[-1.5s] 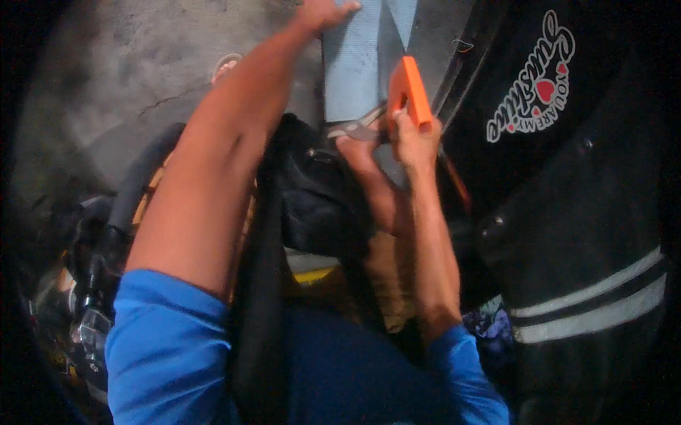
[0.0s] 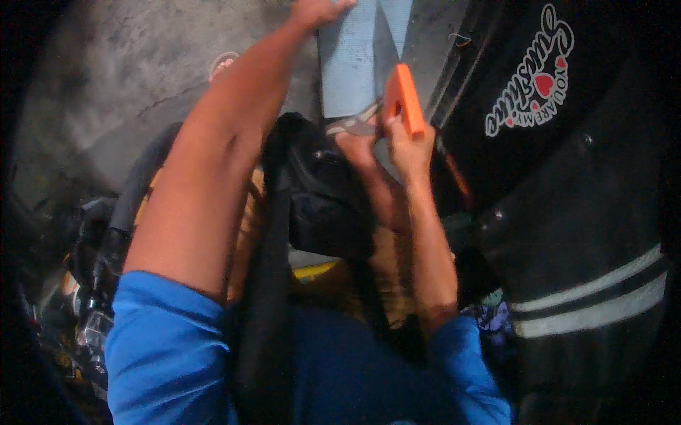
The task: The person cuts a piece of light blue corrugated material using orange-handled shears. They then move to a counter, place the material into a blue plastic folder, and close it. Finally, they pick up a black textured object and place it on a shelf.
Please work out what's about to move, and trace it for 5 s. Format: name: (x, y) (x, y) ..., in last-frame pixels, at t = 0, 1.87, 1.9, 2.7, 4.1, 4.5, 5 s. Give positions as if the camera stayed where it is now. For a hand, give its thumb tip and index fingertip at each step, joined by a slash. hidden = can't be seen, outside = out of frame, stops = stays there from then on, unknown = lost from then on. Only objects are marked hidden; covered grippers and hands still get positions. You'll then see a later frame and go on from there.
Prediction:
hand saw with orange handle: (396, 62) (408, 95) (406, 97) (414, 133) (424, 166) (417, 144) (409, 105)
light blue corrugated panel: (360, 23) (354, 8) (351, 8) (354, 8) (355, 9) (355, 12) outside
left hand: outside (342, 16)/(301, 12) (342, 16)/(300, 12) (340, 15)/(298, 13) (344, 15)/(300, 10) (347, 13)/(303, 9) (341, 7)/outside
right hand: (392, 118)/(394, 126) (424, 186)/(429, 176) (424, 191)/(429, 182) (434, 220)/(438, 207) (441, 264)/(449, 244) (432, 229)/(439, 215) (422, 188)/(427, 179)

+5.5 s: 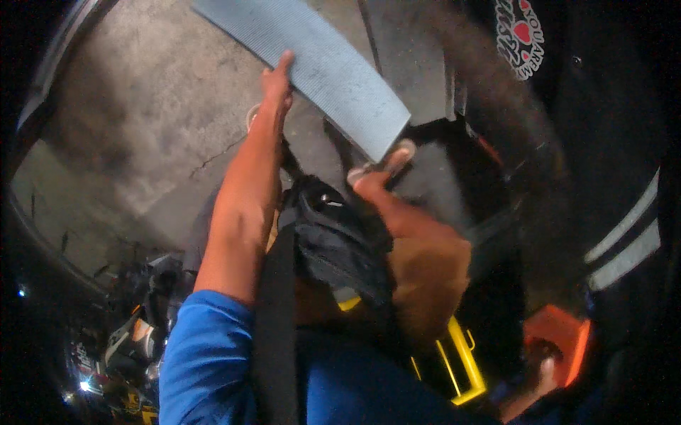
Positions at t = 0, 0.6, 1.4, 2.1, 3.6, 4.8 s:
hand saw with orange handle: (537, 202) (502, 129) (473, 116) (453, 117) (448, 126) (438, 139)
light blue corrugated panel: (314, 62) (296, 99) (326, 102) (348, 71) (341, 92) (341, 91)
left hand: (287, 52)/(287, 55) (281, 115)/(284, 123) (305, 117)/(310, 117) (326, 98)/(334, 98) (347, 66)/(318, 68) (365, 52)/(340, 61)
right hand: (533, 336)/(540, 326) (536, 260)/(535, 249) (508, 229)/(510, 227) (481, 215)/(486, 206) (481, 209)/(485, 202) (479, 235)/(480, 224)

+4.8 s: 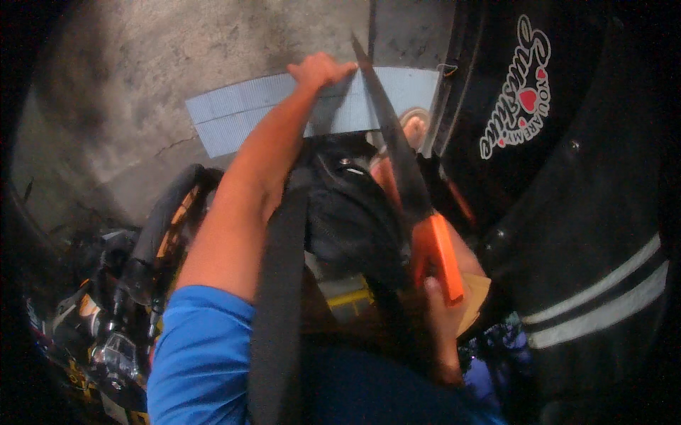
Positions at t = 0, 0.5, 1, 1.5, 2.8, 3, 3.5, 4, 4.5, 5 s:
hand saw with orange handle: (409, 178) (407, 190) (413, 183) (428, 162) (419, 166) (421, 174) (417, 123) (396, 122) (408, 160) (415, 170)
right hand: (429, 279)/(432, 268) (424, 286)/(428, 272) (439, 284)/(441, 275) (453, 256)/(456, 244) (455, 253)/(453, 244) (453, 257)/(455, 247) (440, 205)/(441, 198) (423, 196)/(422, 183) (442, 248)/(443, 230) (444, 252)/(446, 238)

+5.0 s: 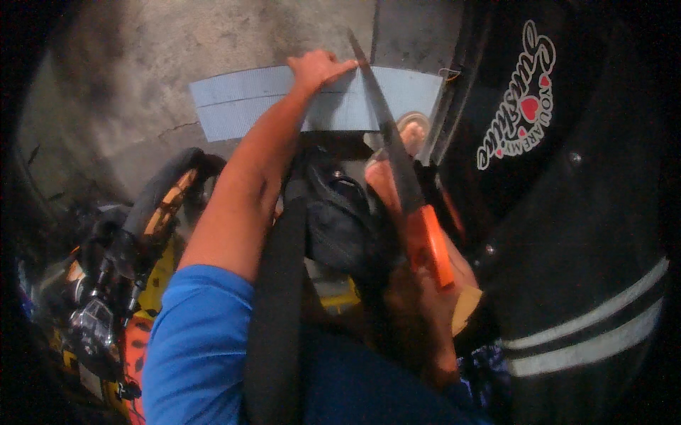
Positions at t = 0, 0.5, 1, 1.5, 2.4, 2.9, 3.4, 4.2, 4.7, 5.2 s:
hand saw with orange handle: (402, 172) (385, 101) (388, 135) (393, 153) (402, 152) (404, 174) (407, 188) (380, 119) (390, 137) (391, 159)
left hand: (355, 66)/(331, 67) (357, 64)/(333, 69) (357, 65)/(333, 71) (356, 67)/(332, 71) (317, 91)/(305, 64) (320, 92)/(304, 65) (317, 92)/(303, 65) (322, 92)/(308, 65) stops
right hand: (423, 262)/(428, 247) (403, 165)/(398, 153) (408, 219)/(410, 207) (409, 201)/(402, 189) (426, 231)/(427, 218) (429, 260)/(433, 242) (422, 259)/(432, 233) (399, 182)/(397, 177) (411, 208)/(410, 207) (410, 226)/(411, 218)

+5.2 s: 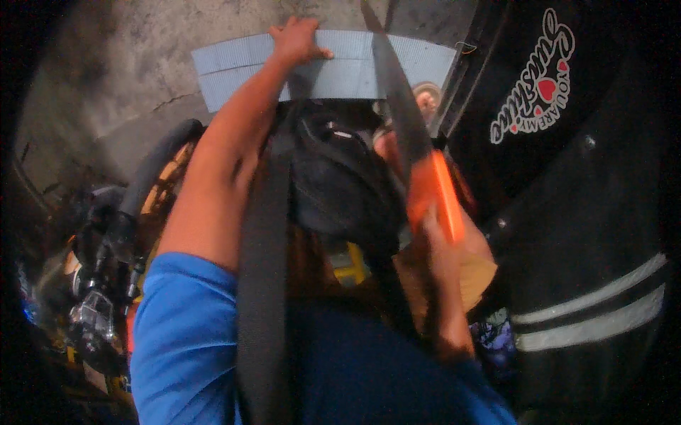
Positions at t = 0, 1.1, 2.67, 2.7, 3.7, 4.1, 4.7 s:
hand saw with orange handle: (410, 127) (420, 136) (402, 79) (404, 85) (410, 111) (403, 88) (424, 154)
right hand: (430, 198)/(429, 190) (439, 219)/(441, 211) (415, 129)/(415, 136) (418, 135)/(418, 143) (428, 177)/(427, 177) (414, 144)/(414, 144) (447, 233)/(452, 222)

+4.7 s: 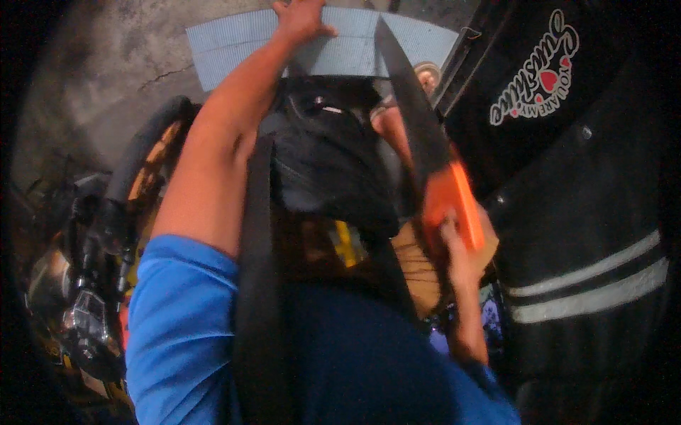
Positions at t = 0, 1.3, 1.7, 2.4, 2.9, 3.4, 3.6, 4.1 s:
hand saw with orange handle: (426, 136) (437, 73) (442, 65) (506, 100) (455, 71) (452, 46) (488, 59) (437, 47)
right hand: (448, 217)/(451, 206) (480, 118)/(478, 130) (521, 103)/(519, 104) (610, 167)/(593, 166) (538, 113)/(536, 125) (526, 56)/(524, 61) (565, 76)/(559, 66) (511, 56)/(517, 70)

